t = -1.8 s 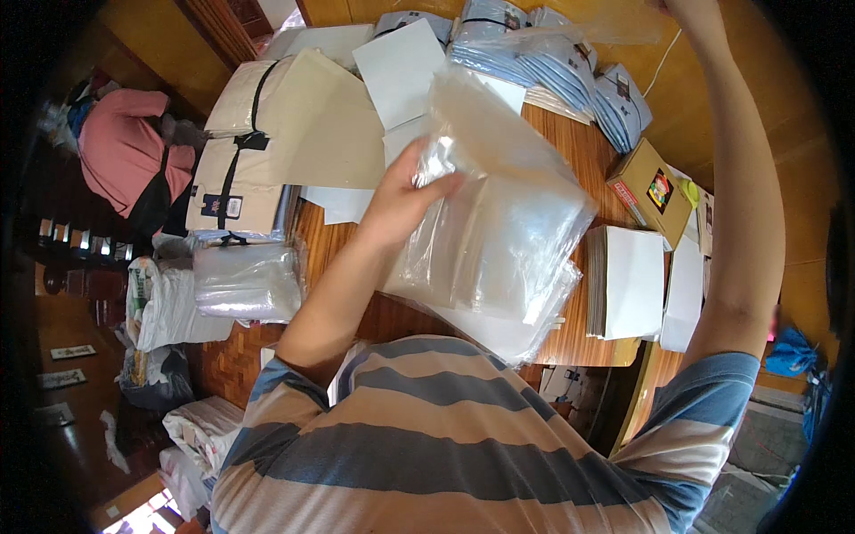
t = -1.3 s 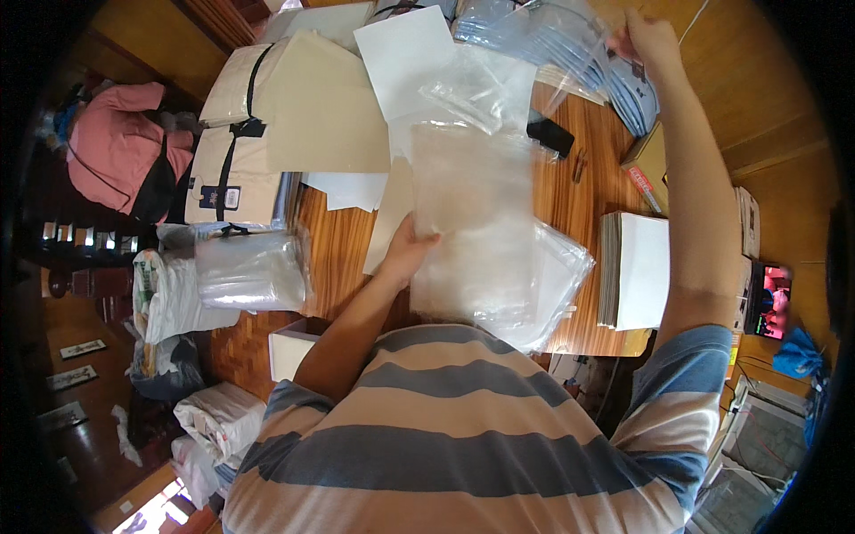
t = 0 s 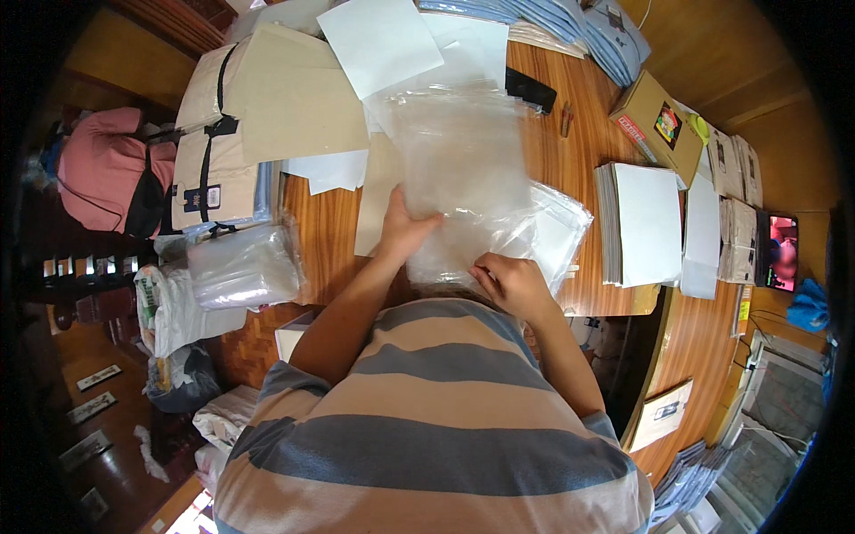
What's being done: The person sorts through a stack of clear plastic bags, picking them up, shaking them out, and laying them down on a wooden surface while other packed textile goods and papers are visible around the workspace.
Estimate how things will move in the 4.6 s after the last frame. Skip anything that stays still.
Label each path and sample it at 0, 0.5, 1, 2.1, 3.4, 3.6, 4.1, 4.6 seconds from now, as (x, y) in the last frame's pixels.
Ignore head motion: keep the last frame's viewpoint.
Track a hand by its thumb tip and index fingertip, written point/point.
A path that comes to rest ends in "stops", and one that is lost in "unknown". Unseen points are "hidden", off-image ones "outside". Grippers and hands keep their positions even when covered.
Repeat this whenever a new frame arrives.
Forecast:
stack of clear plastic bags: (464, 191) (463, 191) (460, 184) (457, 196) (437, 194) stops
left hand: (439, 213)/(415, 184) (425, 213)/(410, 182) (423, 177)/(413, 165) (416, 167)/(414, 159) (391, 211)/(390, 194) (396, 209)/(395, 193) stops
right hand: (480, 271)/(489, 271) (510, 151)/(538, 157) (496, 159)/(516, 148) (503, 202)/(506, 193) (554, 248)/(568, 254) (566, 250)/(572, 253) (557, 252)/(557, 252) (555, 241)/(559, 242)

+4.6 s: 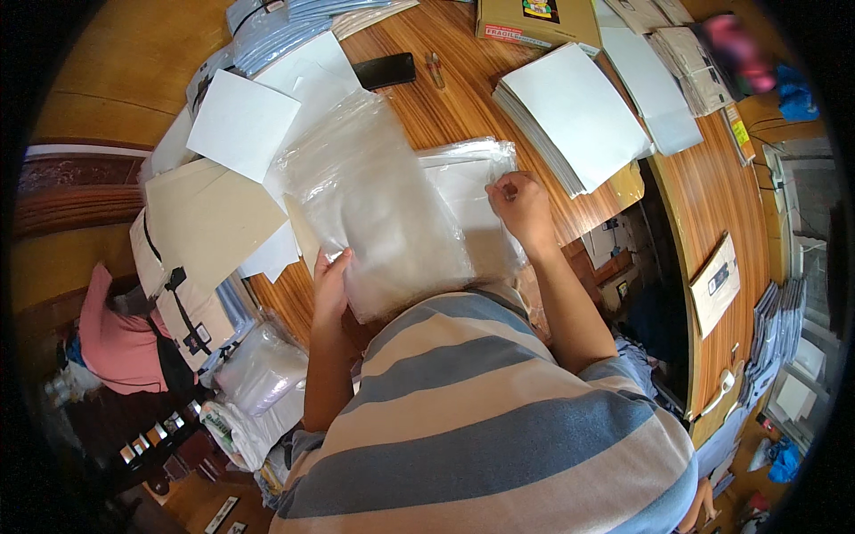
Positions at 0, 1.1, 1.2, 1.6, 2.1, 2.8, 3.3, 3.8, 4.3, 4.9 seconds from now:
stack of clear plastic bags: (377, 211) (375, 209) (375, 209) (378, 207) (339, 265) (311, 327) (309, 328) (355, 196) (392, 202) (381, 209)
clear plastic bag: (474, 211) (471, 209) (471, 209) (475, 208) (443, 205) (206, 68) (209, 7) outside (295, 84) (376, 196)
white cardboard sheet: (470, 214) (470, 214) (470, 214) (475, 212) (469, 201) (259, 61) (292, 116) stops
left hand: (347, 251)/(340, 235) (348, 251)/(341, 235) (348, 251)/(341, 235) (351, 250)/(343, 235) (289, 287)/(277, 268) (284, 357)/(269, 341) (276, 332)/(256, 306) (332, 215)/(316, 190) (374, 242)/(363, 224) (357, 240)/(328, 229)
right hand: (495, 190)/(500, 187) (483, 189)/(496, 182) (485, 187)/(498, 181) (501, 176)/(508, 175) (488, 120)/(493, 114) outside unknown

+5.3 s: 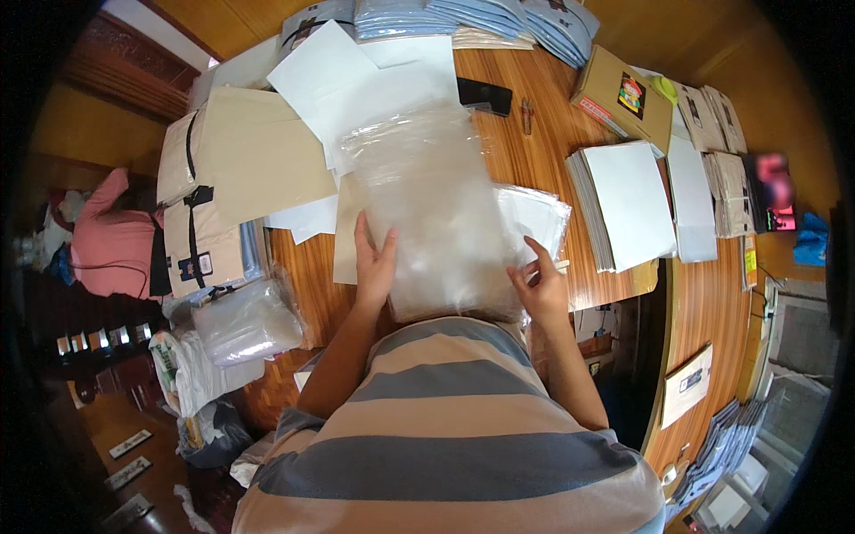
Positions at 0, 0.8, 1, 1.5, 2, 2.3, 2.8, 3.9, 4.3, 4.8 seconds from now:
stack of clear plastic bags: (434, 216) (378, 224) (385, 223) (382, 210) (324, 246) (305, 263) (305, 267) (458, 200) (459, 209) (447, 208)
clear plastic bag: (534, 230) (499, 243) (509, 225) (509, 225) (459, 87) (349, 11) (377, 0) (501, 6) (459, 99) (456, 189)
white cardboard sheet: (532, 232) (495, 243) (508, 226) (512, 224) (442, 90) (319, 5) (320, 65) (346, 127) stops
left hand: (396, 238)/(365, 210) (341, 258)/(328, 229) (354, 261)/(337, 233) (360, 250)/(340, 226) (303, 267)/(274, 237) (289, 296)/(259, 269) (288, 286)/(255, 254) (412, 227)/(396, 192) (414, 236)/(396, 202) (414, 218)/(388, 198)
right hand: (508, 272)/(525, 237) (545, 238)/(552, 244) (543, 224)/(557, 238) (580, 199)/(586, 218) outside/(479, 7) outside outside outside (556, 106)/(553, 129) (483, 261)/(491, 269)

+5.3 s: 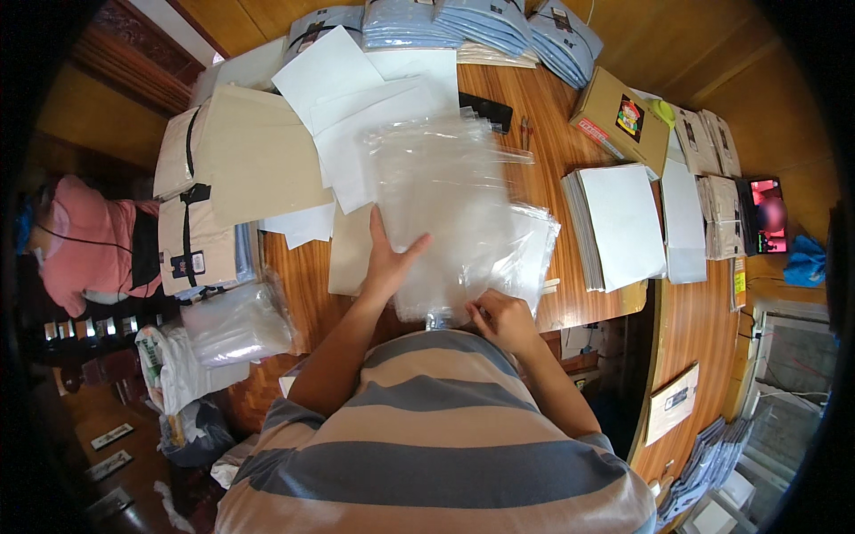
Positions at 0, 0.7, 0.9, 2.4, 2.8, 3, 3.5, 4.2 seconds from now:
stack of clear plastic bags: (445, 220) (450, 222) (440, 215) (362, 250) (370, 253) (365, 257) (371, 238) (342, 239)
clear plastic bag: (532, 254) hidden hidden (466, 133) (406, 57) (408, 65) (426, 48) (452, 21)
white and tan cardboard sheet: (532, 254) hidden hidden (480, 128) (421, 58) (422, 65) (435, 51) (442, 62)
left hand: (423, 241)/(376, 208) (416, 236)/(376, 206) (405, 238)/(372, 212) (326, 281)/(326, 273) (336, 289)/(334, 278) (339, 289)/(337, 280) (336, 278)/(329, 262) (328, 212)/(361, 188)
right hand: (473, 307)/(480, 307) (505, 185)/(513, 184) (500, 166)/(503, 164) (576, 76)/(583, 89) outside outside outside outside

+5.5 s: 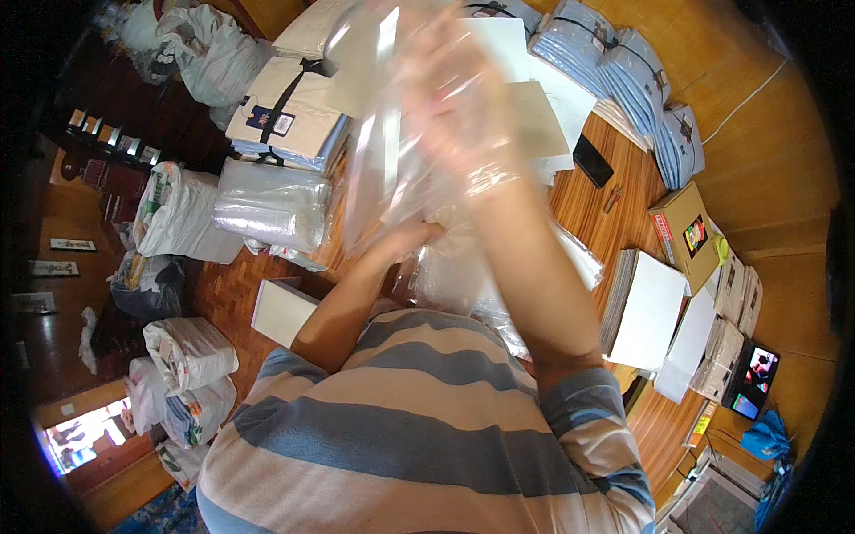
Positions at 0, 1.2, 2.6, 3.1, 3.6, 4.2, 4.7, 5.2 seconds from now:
stack of clear plastic bags: (461, 247) (471, 239) (472, 234) (470, 229) (446, 226) (411, 213) (349, 218) (338, 230)
clear plastic bag: (407, 120) (478, 226) hidden hidden hidden hidden hidden hidden
clear plastic bag: (552, 270) (552, 270) (552, 270) (552, 270) (552, 270) (563, 279) (588, 273) (562, 83)
white cardboard sheet: (556, 262) (556, 262) (556, 262) (556, 262) (556, 262) (568, 279) (592, 273) (557, 85)
left hand: (444, 229)/(439, 198) (434, 240)/(439, 191) (431, 238)/(436, 203) (432, 235)/(435, 206) (411, 218)/(393, 179) (380, 184)/(366, 121) (305, 168)/(277, 104) (300, 193)/(265, 131)
right hand: (446, 12)/(407, 18) (576, 185)/(551, 168) (529, 258)/(537, 233) (478, 201)/(503, 176) (564, 281)/(584, 287) (591, 306)/(591, 311) (617, 293)/(621, 317) (619, 7)/(609, 19)

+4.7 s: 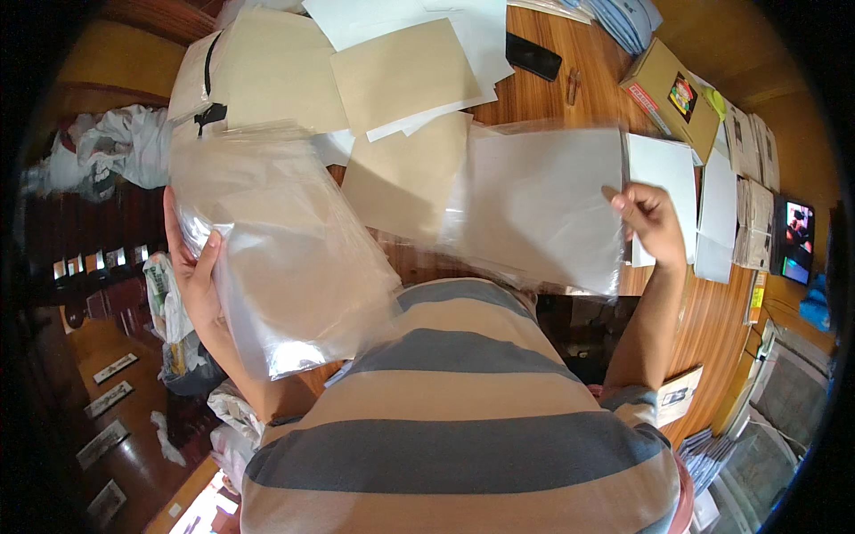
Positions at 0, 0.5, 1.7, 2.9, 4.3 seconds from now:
stack of clear plastic bags: (287, 247) (280, 265) (434, 122) (443, 169) (450, 168)
clear plastic bag: (537, 207) outside outside (431, 156) hidden
white cardboard sheet: (541, 207) outside hidden (390, 78) (390, 78)
left hand: (221, 231)/(173, 190) (228, 255)/(179, 217) (407, 69)/outside (403, 175)/(367, 154) (422, 196)/(375, 153)
right hand: (611, 195)/(626, 220) outside unknown

